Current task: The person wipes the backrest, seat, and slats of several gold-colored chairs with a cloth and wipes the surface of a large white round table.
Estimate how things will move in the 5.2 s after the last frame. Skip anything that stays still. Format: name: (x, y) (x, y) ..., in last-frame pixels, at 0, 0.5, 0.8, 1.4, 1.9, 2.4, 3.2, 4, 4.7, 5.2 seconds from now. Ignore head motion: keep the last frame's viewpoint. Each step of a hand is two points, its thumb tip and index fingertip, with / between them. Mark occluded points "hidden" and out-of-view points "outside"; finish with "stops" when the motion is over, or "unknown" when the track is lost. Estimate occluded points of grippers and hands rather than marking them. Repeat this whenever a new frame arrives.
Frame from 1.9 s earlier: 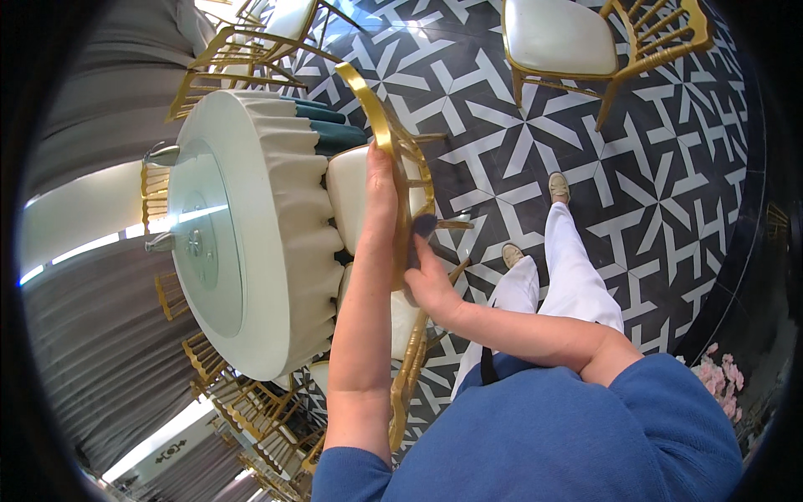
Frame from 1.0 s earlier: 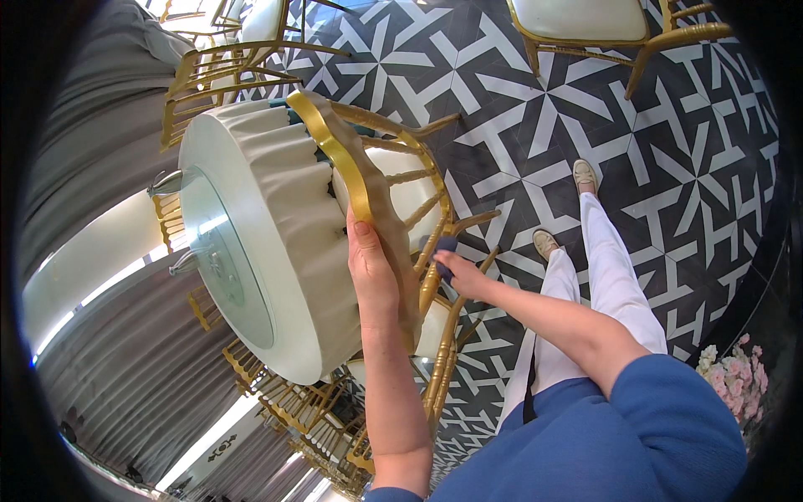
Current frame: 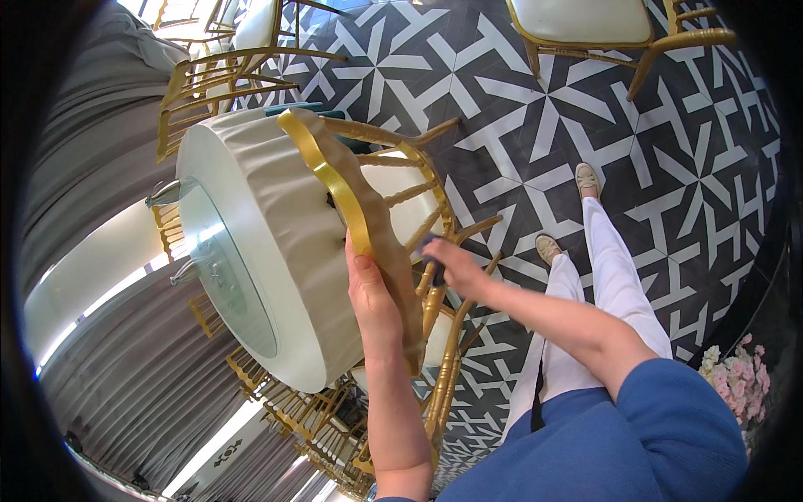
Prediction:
dark blue cloth: (430, 251) (411, 259) (437, 213) (392, 214) (412, 200) (386, 174) (388, 136) (459, 235) (394, 137) (423, 145)
left hand: (354, 254)/(364, 225) (355, 254)/(362, 223) (353, 259)/(361, 230) (311, 137)/(275, 124) (303, 122)/(276, 117) (306, 120)/(278, 115) (313, 108)/(281, 116) (319, 115)/(282, 114) (339, 112)/(296, 112) (302, 126)/(316, 154)
right hand: (442, 261)/(427, 253) (423, 264)/(407, 241) (445, 218)/(434, 202) (398, 218)/(379, 194) (424, 205)/(409, 192) (392, 177)/(377, 163) (392, 143)/(383, 133) (446, 234)/(446, 242) (405, 145)/(387, 140) (430, 151)/(420, 147)

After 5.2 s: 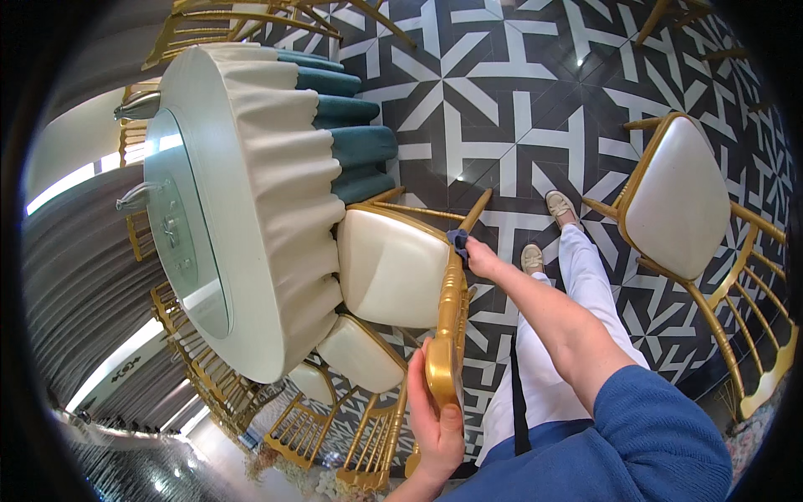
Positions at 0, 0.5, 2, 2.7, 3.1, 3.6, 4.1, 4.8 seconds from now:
dark blue cloth: (459, 242) (445, 238) (558, 420) (622, 406) (640, 350) (677, 327) (684, 311) (576, 191)
gold chair with white seat: (706, 233) (706, 233) (706, 233) (706, 233) (710, 236) (696, 228) (700, 204) (540, 78)
left hand: (453, 400)/(414, 350) (468, 400)/(430, 364) (542, 431)/(546, 419) (622, 400)/(618, 379) (657, 341)/(645, 324) (696, 291)/(692, 303) (697, 273)/(702, 289) (542, 152)/(553, 153)
right hand: (464, 254)/(454, 241) (451, 242)/(448, 244) (597, 420)/(576, 393) unknown

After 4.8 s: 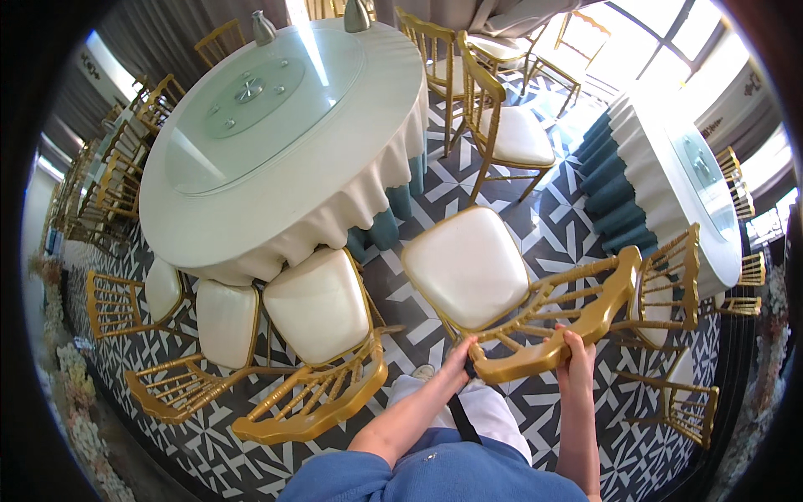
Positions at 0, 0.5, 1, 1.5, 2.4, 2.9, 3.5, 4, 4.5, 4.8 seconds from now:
dark blue cloth: (469, 365) (480, 310) (383, 270) (233, 245) (202, 250) (258, 202) (367, 130) (305, 154) (347, 110) (432, 136)
gold chair with white seat: (502, 309) (485, 250) (480, 249) (481, 236) (476, 237) (476, 237) (479, 238) (479, 232) stops
left hand: (472, 337)/(475, 342) (473, 284)/(479, 291) (393, 255)/(375, 255) (230, 237)/(222, 246) (210, 251)/(203, 250) (253, 216)/(247, 208) (371, 142)/(368, 135) (319, 156)/(314, 152) (355, 117)/(350, 111) (425, 142)/(423, 138)
right hand: (566, 333)/(566, 323) (556, 251)/(554, 242) (574, 226)/(567, 229) (587, 215)/(589, 222) (600, 219)/(600, 224) (602, 221)/(600, 226) (602, 227)/(598, 228) (592, 228)/(591, 227) stops

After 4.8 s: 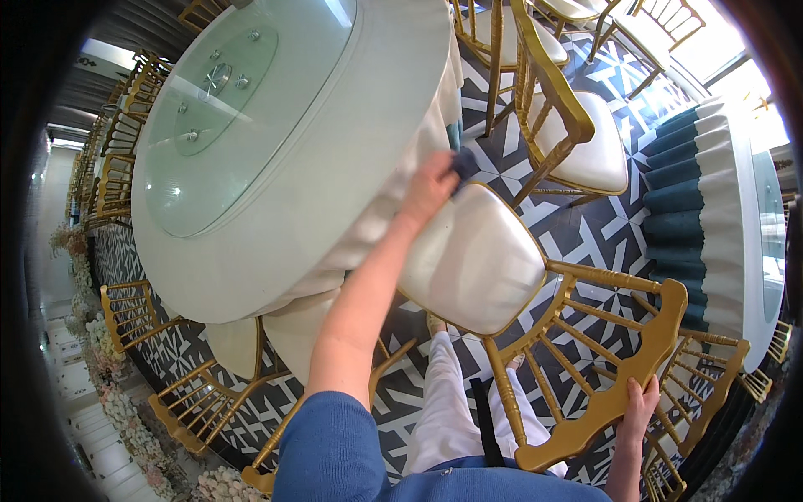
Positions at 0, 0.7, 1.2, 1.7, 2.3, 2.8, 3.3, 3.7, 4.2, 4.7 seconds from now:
dark blue cloth: (462, 166) (471, 274) (499, 236) (453, 215) (492, 258) (537, 264) (420, 262) (471, 329) (504, 346) (550, 430)
gold chair with white seat: (514, 301) (518, 304) (516, 293) (515, 293) (516, 306) (523, 306) (524, 309) (521, 313) stops
left hand: (449, 178)/(448, 169) (437, 298)/(422, 279) (528, 280)/(524, 252) (466, 222)/(453, 202) (500, 303)/(506, 281) (532, 284)/(540, 264) (435, 267)/(414, 253) (477, 331)/(461, 323) (495, 361)/(503, 349) (533, 465)/(562, 447)
right hand: (635, 377)/(636, 371) (633, 383)/(638, 372) (638, 386)/(646, 373) (641, 386)/(649, 371) (641, 382)/(643, 370) (639, 384)/(642, 374) (639, 383)/(640, 375) (638, 379)/(639, 368) (638, 374)/(636, 367) (655, 370)/(640, 362)

